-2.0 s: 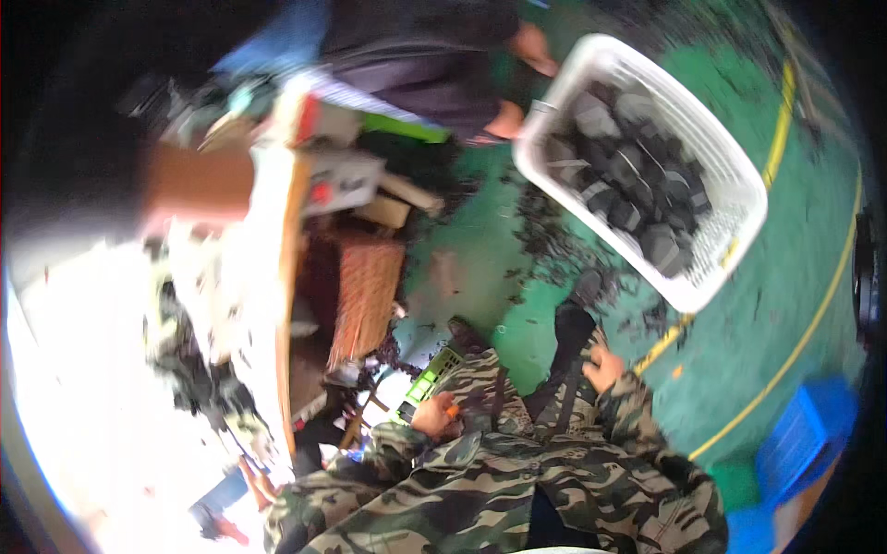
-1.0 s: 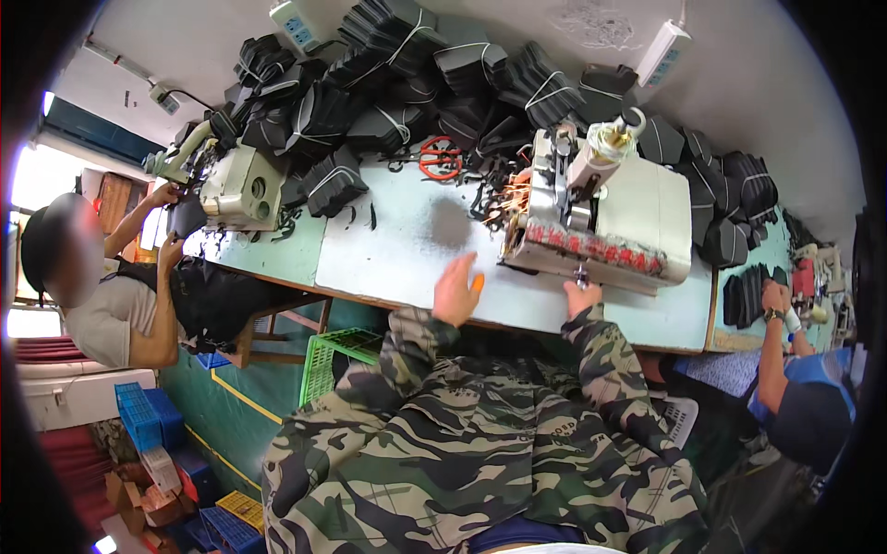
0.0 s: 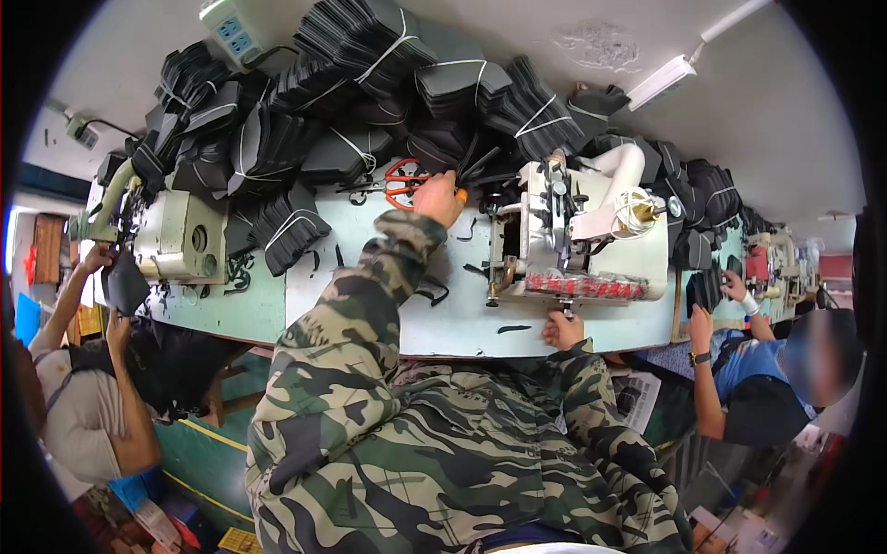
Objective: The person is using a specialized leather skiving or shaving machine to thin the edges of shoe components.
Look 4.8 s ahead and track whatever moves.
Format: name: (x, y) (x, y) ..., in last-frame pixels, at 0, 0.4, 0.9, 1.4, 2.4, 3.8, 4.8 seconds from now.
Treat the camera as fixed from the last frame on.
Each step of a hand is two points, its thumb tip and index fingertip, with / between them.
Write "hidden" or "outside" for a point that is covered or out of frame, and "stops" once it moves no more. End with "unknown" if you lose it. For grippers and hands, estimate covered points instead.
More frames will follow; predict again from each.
stack of black leather pieces: (441, 150) (483, 347) (559, 395) (542, 395) (583, 371) (441, 295) (434, 277)
white rubber band: hidden hidden (544, 392) (533, 407) (477, 225) hidden hidden
left hand: (463, 197)/(451, 183) (453, 358)/(460, 341) (542, 426)/(547, 412) (517, 413)/(529, 393) (466, 233)/(468, 216) (440, 299)/(442, 297) (422, 280)/(422, 264)
right hand: (550, 311)/(550, 314) (516, 354)/(515, 353) (554, 399)/(544, 398) (541, 388)/(534, 379) (599, 371)/(594, 358) (431, 324)/(442, 300) (497, 325)/(494, 309)

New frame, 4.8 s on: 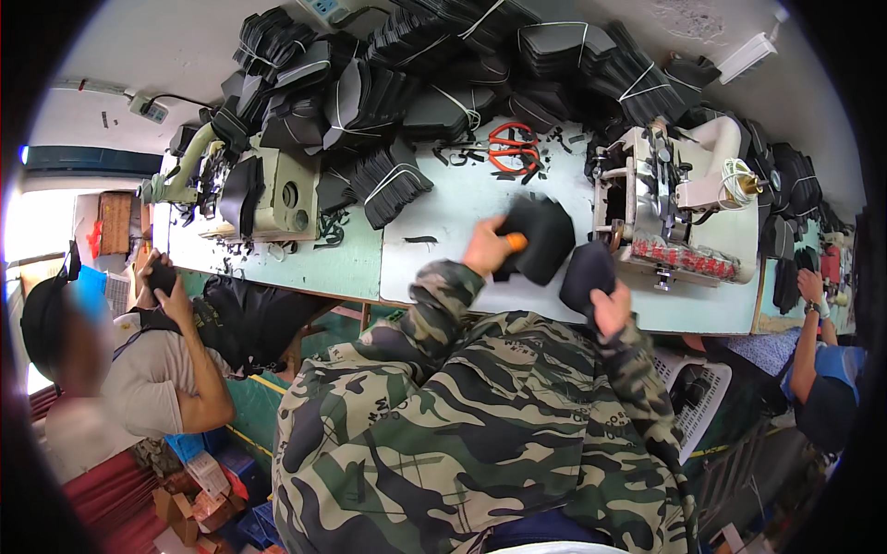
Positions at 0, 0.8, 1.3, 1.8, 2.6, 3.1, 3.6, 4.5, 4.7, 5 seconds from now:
stack of black leather pieces: (535, 238) (521, 199) stops
small stack of black leather pieces: (588, 277) (633, 299) (614, 269) (635, 273) (635, 271) (645, 272) (656, 273) (547, 268) stops
black leather piece: hidden hidden hidden hidden hidden hidden hidden hidden (593, 285) (620, 277)
left hand: (522, 241)/(522, 225) (647, 267)/(656, 226) (623, 222)/(610, 219) (630, 229)/(623, 231) (633, 223)/(625, 224) (630, 231)/(615, 241) (640, 214)/(623, 219) (541, 249)/(555, 233) (572, 286)/(587, 273) (539, 242)/(541, 233)
right hand: (593, 293)/(591, 276) (635, 315)/(623, 301) (634, 281)/(613, 286) (644, 287)/(629, 282) (640, 292)/(623, 282) (656, 291)/(643, 278) (652, 292)/(640, 277) (584, 314)/(583, 304) (604, 312)/(602, 291) (617, 312)/(613, 299)

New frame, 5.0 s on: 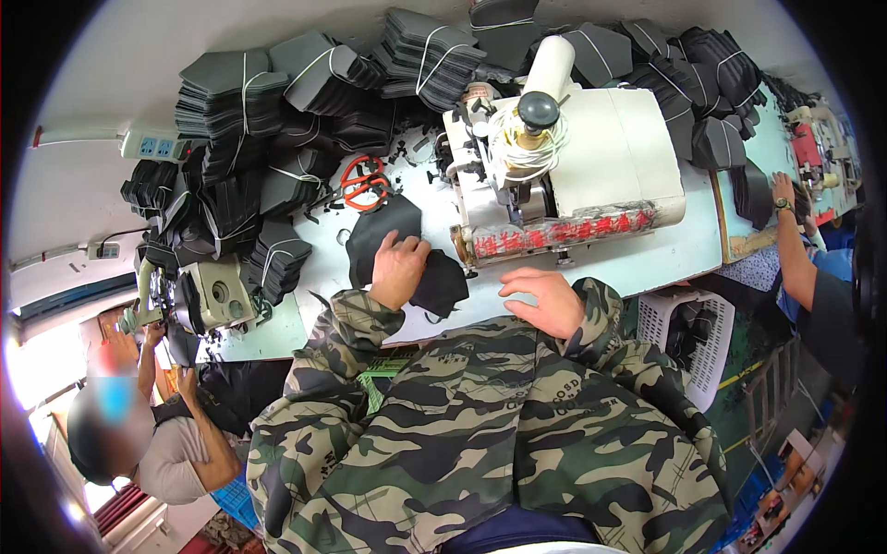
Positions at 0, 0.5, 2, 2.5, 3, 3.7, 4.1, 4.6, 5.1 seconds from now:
black leather piece: (455, 293) (523, 260) (574, 222) (655, 156) stops
black leather piece: hidden hidden hidden hidden (495, 253) (527, 277) (480, 262) (527, 234) (648, 149)
left hand: (422, 260)/(420, 252) (467, 246)/(468, 260) (504, 207)/(507, 197) (420, 278)/(407, 270) (465, 226)/(460, 240) (491, 246)/(497, 262) (473, 220)/(468, 222) (487, 206)/(484, 204) (424, 291)/(417, 263)
right hand: (511, 310)/(504, 298) (529, 264)/(523, 241) (560, 250)/(561, 226) (595, 246)/(593, 223) (514, 269)/(503, 245) (537, 311)/(526, 282) (498, 301)/(489, 261) (569, 220)/(547, 221) (656, 184)/(645, 159)

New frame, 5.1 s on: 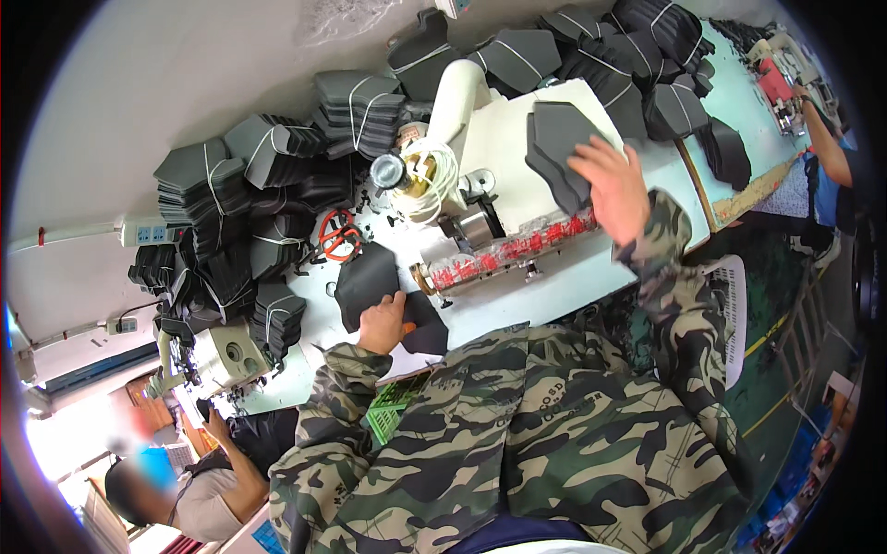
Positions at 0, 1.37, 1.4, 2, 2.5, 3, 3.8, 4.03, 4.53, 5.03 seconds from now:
black leather piece: hidden (494, 269) (486, 280) (447, 276) (571, 145) stops
black leather piece: hidden (423, 331) (423, 331) (423, 331) (423, 338) (453, 285) (483, 286) (435, 310) (425, 296) (468, 272)
left hand: (412, 328)/(400, 303) (452, 270)/(462, 278) (451, 276)/(469, 285) (444, 233)/(435, 230) (419, 338)/(413, 317) (420, 274)/(428, 285) (456, 281)/(469, 288) (433, 276)/(432, 285) (427, 257)/(425, 259) (428, 253)/(429, 251)
right hand: (597, 175)/(578, 153) (509, 262)/(499, 244) (507, 283)/(499, 265) (482, 307)/(482, 259) (598, 206)/(584, 178) (488, 296)/(476, 276) (506, 300)/(496, 278) (468, 333)/(458, 302) (456, 325)/(445, 290) (503, 270)/(506, 257)

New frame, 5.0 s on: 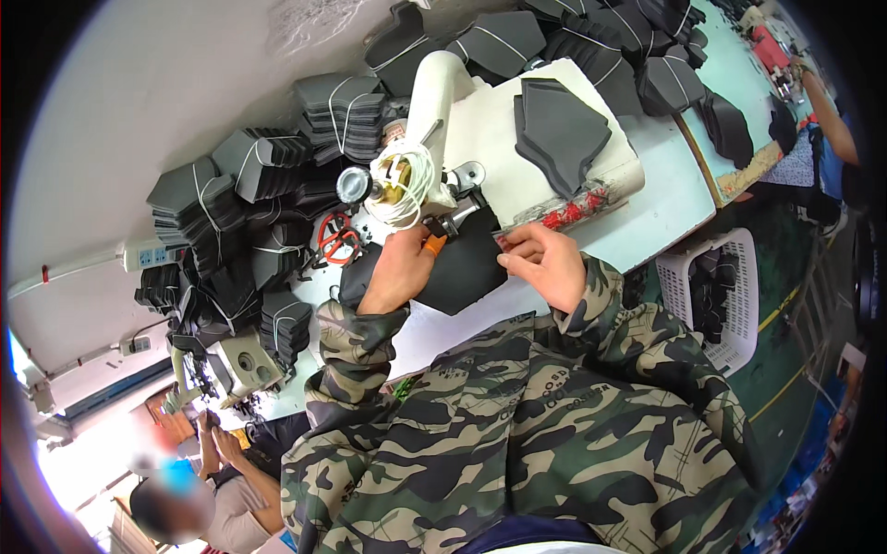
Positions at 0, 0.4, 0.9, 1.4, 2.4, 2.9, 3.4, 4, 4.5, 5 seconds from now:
stack of black leather pieces: (358, 277) (358, 277) (376, 277) (387, 277) (453, 312) (468, 286) (469, 279) (488, 269) (492, 265) (403, 312)
small stack of black leather pieces: hidden hidden (559, 109) (680, 192) (662, 190) stops
black leather piece: (463, 266) (488, 246) hidden hidden hidden hidden hidden hidden hidden hidden
left hand: (427, 247)/(429, 244) (435, 243)/(438, 244) (379, 283)/(348, 274) (383, 285)/(367, 270) (441, 263)/(451, 261) (443, 249)/(452, 253) (438, 253)/(443, 255) (431, 253)/(440, 263) (441, 234)/(444, 244) (399, 309)/(397, 293)
right hand: (504, 259)/(506, 246) (516, 254)/(508, 253) (549, 152)/(564, 129) (671, 181)/(685, 174) (491, 302)/(478, 294) (504, 286)/(489, 269) (504, 286)/(497, 255) (515, 283)/(509, 259) (516, 283)/(509, 261) (476, 349)/(472, 338)

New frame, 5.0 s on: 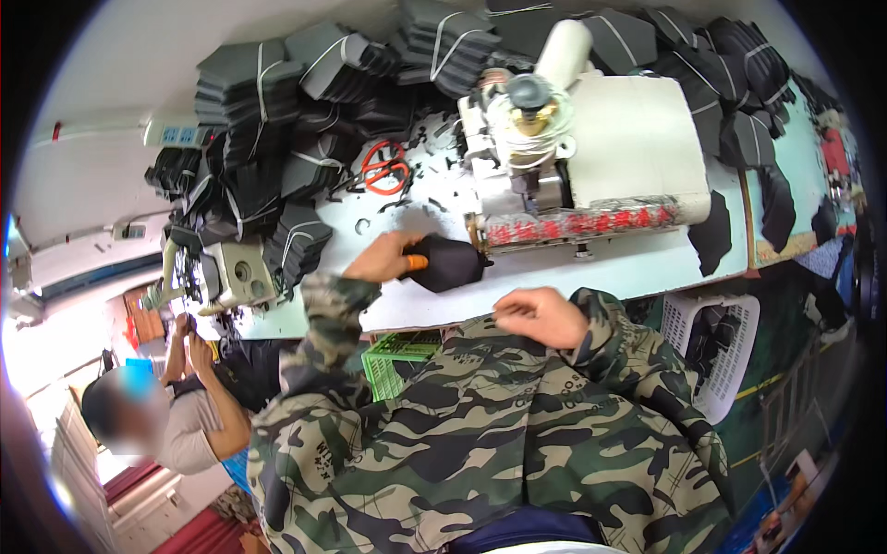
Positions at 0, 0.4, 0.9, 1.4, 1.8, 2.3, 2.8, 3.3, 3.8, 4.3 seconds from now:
stack of black leather pieces: (443, 263) (440, 237) (454, 263) (454, 263) (454, 263) (454, 263) (454, 263) (455, 263) (472, 241) (472, 241)
black leather piece: hidden hidden (504, 257) (529, 235) (561, 233) (523, 262) (498, 236) (583, 189) (656, 149) (656, 149)
black leather piece: hidden hidden hidden hidden hidden hidden hidden hidden (492, 289) (498, 237)
left hand: (428, 260)/(430, 243) (432, 225)/(435, 209) (477, 240)/(484, 243) (501, 196)/(504, 207) (493, 212)/(505, 213) (496, 237)/(502, 251) (495, 188)/(501, 198) (441, 220)/(427, 213) (476, 288)/(482, 275) (474, 201)/(477, 218)
right hand: (502, 323)/(498, 311) (543, 285)/(539, 273) (548, 269)/(539, 249) (564, 232)/(557, 213) (588, 238)/(573, 224) (535, 275)/(534, 254) (502, 280)/(502, 242) (649, 205)/(652, 173) (529, 303)/(517, 289) (538, 234)/(535, 217)

